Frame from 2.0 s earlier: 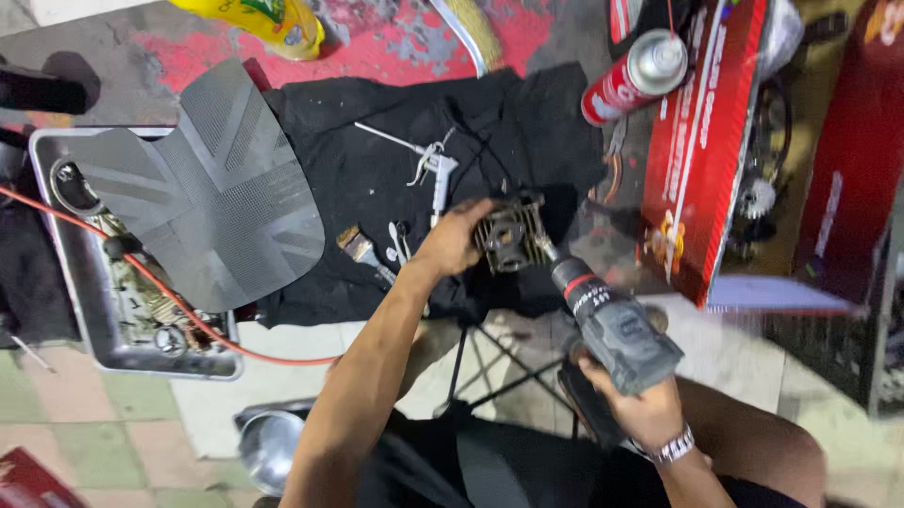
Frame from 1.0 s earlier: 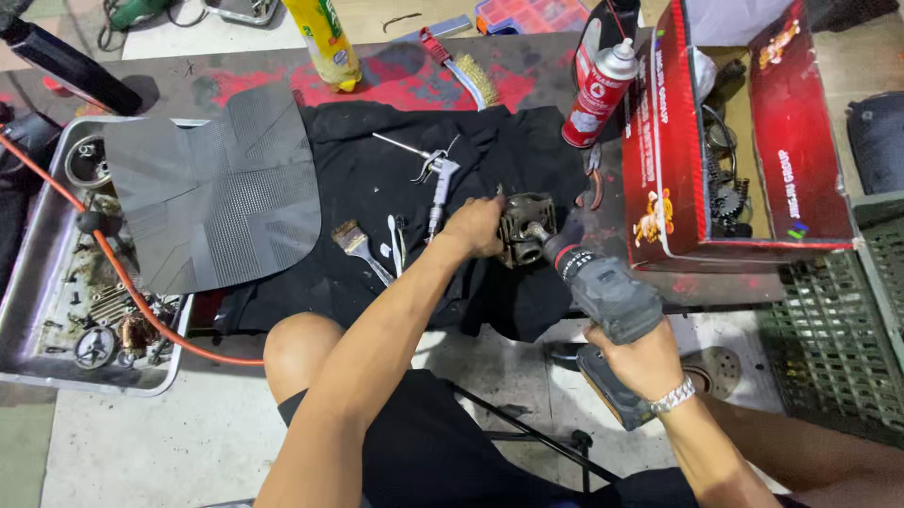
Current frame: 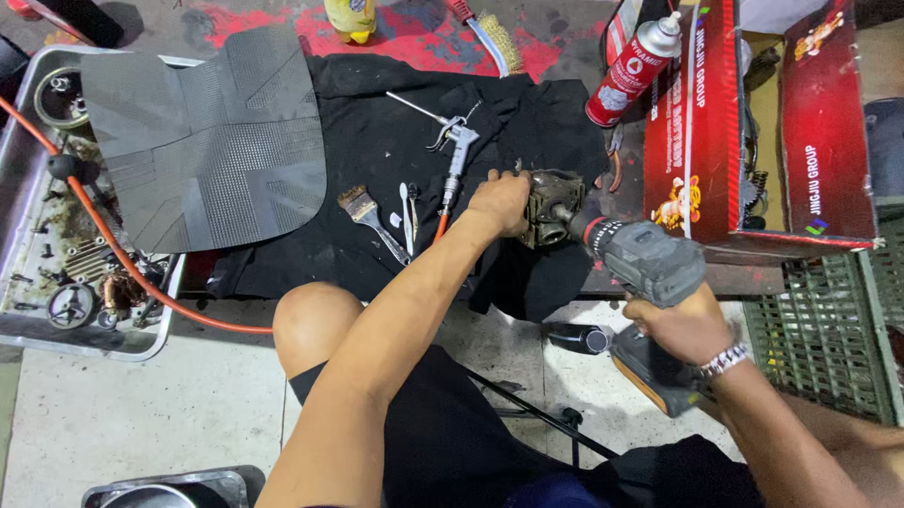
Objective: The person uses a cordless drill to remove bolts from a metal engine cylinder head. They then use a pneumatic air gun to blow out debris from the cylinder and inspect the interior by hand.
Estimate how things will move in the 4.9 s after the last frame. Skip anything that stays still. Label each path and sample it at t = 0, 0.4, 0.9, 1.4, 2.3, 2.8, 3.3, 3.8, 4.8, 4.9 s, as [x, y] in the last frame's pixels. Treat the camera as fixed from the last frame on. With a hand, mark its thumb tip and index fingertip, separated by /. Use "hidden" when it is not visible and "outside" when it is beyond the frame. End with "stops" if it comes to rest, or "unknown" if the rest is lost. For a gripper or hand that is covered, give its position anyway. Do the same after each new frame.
grey cordless drill: [651, 264] [641, 271] [571, 288] [552, 292] [625, 282] [671, 255] [661, 226] [664, 239] [627, 245] [624, 244]
finned metal engine cylinder head: [552, 207] [552, 200] [556, 195] [561, 183] [564, 182] [563, 186] [560, 188] [563, 194] [560, 189] [559, 186]
left hand: [519, 224]/[521, 181] [520, 223]/[521, 172] [527, 218]/[518, 181] [532, 210]/[520, 173] [535, 209]/[522, 177] [534, 213]/[526, 163] [532, 215]/[528, 157] [532, 222]/[528, 157] [535, 217]/[525, 166] [535, 215]/[526, 167]
right hand: [628, 308]/[637, 300] [600, 310]/[603, 300] [556, 310]/[567, 293] [531, 302]/[557, 287] [579, 306]/[582, 292] [638, 295]/[636, 282] [659, 255]/[653, 223] [638, 289]/[640, 276] [604, 285]/[609, 270] [599, 286]/[604, 272]

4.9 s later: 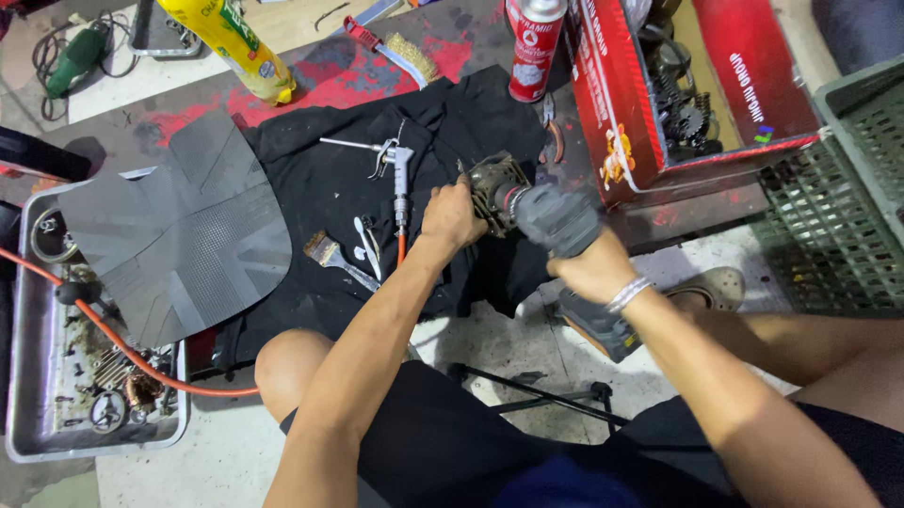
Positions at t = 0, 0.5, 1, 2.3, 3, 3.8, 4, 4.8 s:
grey cordless drill: [559, 223] [534, 281] [507, 291] [552, 289] [580, 287] [530, 321] [558, 310] [562, 275]
finned metal engine cylinder head: [497, 192] [500, 192] [501, 186] [458, 193] [472, 230] [456, 223] [458, 225] [468, 220]
left hand: [485, 224]/[463, 186] [483, 224]/[462, 197] [490, 218]/[464, 198] [474, 219]/[428, 188] [439, 250]/[446, 183] [436, 247]/[432, 181] [439, 252]/[429, 190] [469, 253]/[441, 198]
right hand: [550, 267]/[553, 254] [523, 296]/[537, 279] [498, 302]/[522, 280] [523, 316]/[523, 301] [547, 318]/[548, 298] [516, 344]/[520, 332] [534, 338]/[537, 328] [531, 298]/[535, 280]

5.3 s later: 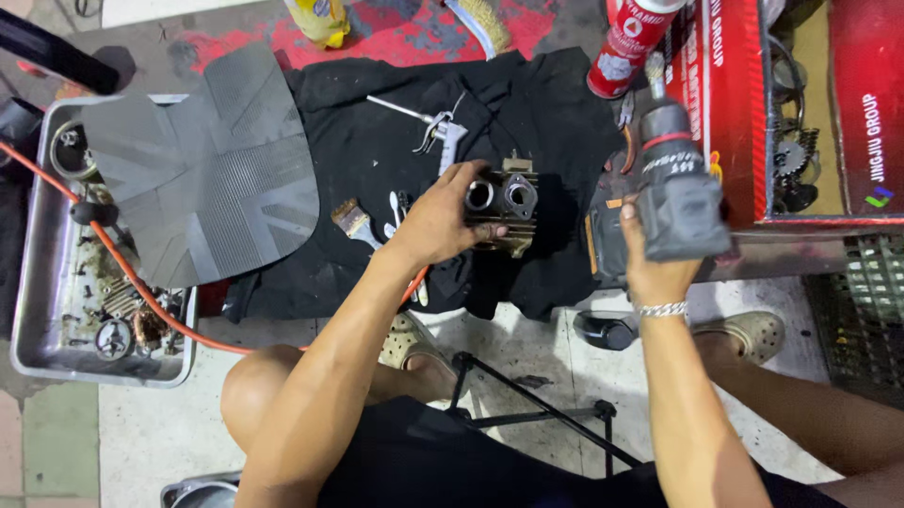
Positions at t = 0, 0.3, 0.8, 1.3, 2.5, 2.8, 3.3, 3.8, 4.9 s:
grey cordless drill: [675, 209] [696, 206] [673, 190] stops
right hand: [625, 207]/[646, 197] [630, 220]/[657, 200] [532, 255]/[549, 244] [499, 215]/[506, 192] [508, 211]/[516, 203] [510, 210]/[515, 202] [549, 208]/[556, 202] [555, 205]/[564, 197] [535, 211]/[546, 209]

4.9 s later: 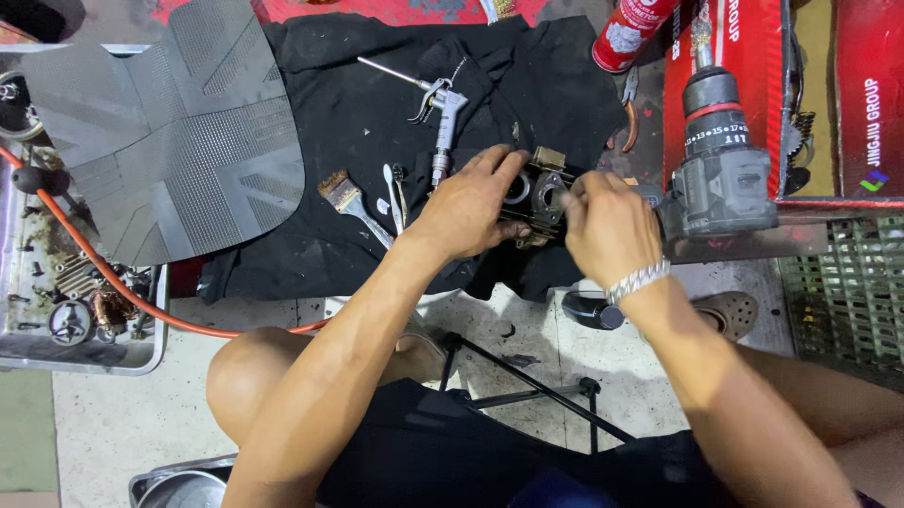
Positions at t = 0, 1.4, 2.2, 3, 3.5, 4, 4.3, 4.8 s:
right hand: [564, 200]/[574, 199] [589, 245]/[594, 236] [572, 204]/[578, 201] [559, 200]/[575, 203] [588, 203]/[598, 198] [559, 196]/[558, 173] [559, 193]/[560, 172] [557, 192]/[565, 175]

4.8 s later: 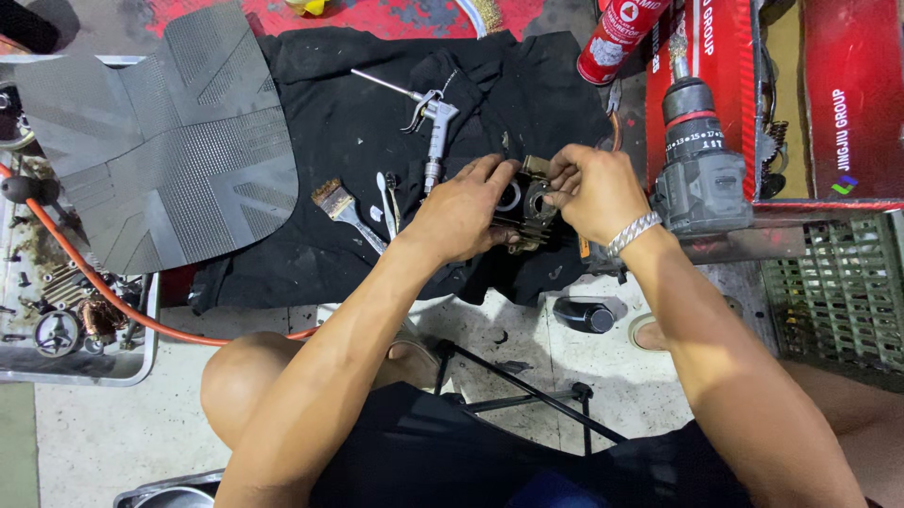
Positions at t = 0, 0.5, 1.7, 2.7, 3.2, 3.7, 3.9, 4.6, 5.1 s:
right hand: [547, 199]/[555, 182] [548, 198]/[554, 182] [557, 207]/[564, 203] [541, 203]/[549, 202] [533, 209]/[542, 205] [531, 201]/[541, 200] [537, 201]/[547, 203] [541, 217]/[548, 205] [531, 219]/[541, 212]

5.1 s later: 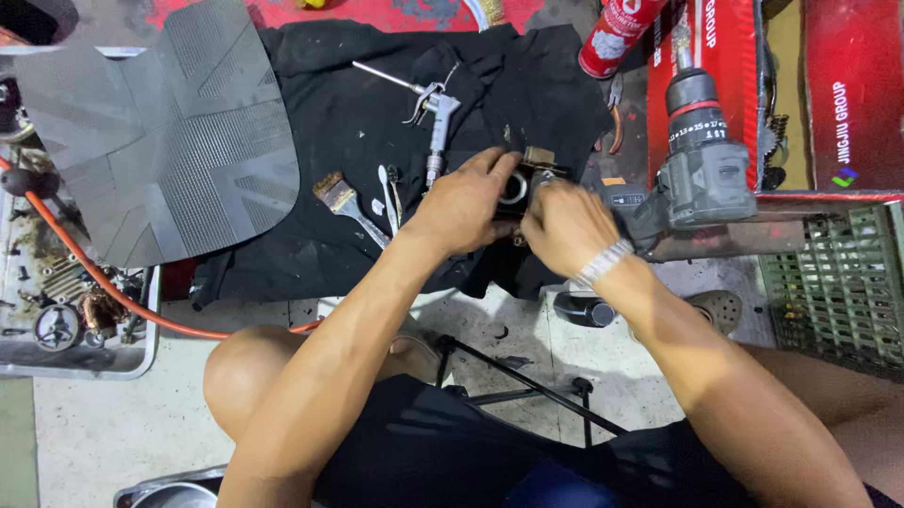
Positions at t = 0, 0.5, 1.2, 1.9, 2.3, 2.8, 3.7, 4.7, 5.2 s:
finned metal engine cylinder head: [528, 195] [506, 185] [502, 233] [507, 236] [498, 239] [491, 246] [499, 241] [494, 247] [490, 244]
left hand: [513, 233]/[513, 152] [489, 225]/[482, 140] [480, 239]/[468, 218] [466, 226]/[465, 221] [462, 225]/[464, 219] [448, 249]/[460, 188] [476, 242]/[471, 229] [475, 249]/[472, 238] [479, 246]/[473, 222]
right hand: [538, 210]/[548, 203] [527, 267]/[545, 202] [513, 268]/[535, 218] [514, 296]/[560, 244] [563, 453]/[564, 442] [521, 418]/[524, 417] [512, 268]/[519, 228] [501, 274]/[506, 233] [500, 271]/[507, 230]

